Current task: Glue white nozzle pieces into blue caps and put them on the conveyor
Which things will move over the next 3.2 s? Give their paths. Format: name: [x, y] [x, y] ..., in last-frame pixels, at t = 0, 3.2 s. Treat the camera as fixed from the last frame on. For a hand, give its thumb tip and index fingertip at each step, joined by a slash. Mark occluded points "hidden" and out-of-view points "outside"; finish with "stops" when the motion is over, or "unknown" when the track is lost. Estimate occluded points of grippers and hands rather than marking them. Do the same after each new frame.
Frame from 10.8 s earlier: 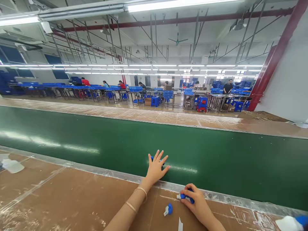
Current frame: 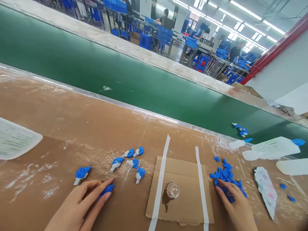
blue cap with white nozzle: [140, 174] [122, 193]
right hand: [219, 187]/[217, 182] [215, 176]/[209, 173]

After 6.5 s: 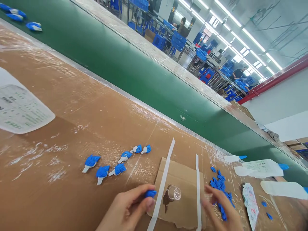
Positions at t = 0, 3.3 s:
blue cap with white nozzle: [150, 194] [116, 163]
blue cap with white nozzle: [126, 156] [158, 206]
left hand: [153, 199]/[157, 193] [165, 210]/[167, 203]

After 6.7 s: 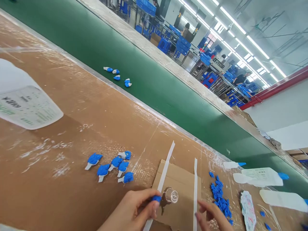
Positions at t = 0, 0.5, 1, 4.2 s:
blue cap with white nozzle: [156, 199] [145, 190] [135, 184] [135, 184]
blue cap with white nozzle: [126, 155] [126, 155] [131, 155] [170, 211]
left hand: [159, 202]/[164, 201] [136, 182]/[143, 176] [130, 155]/[132, 152] [175, 220]/[179, 202]

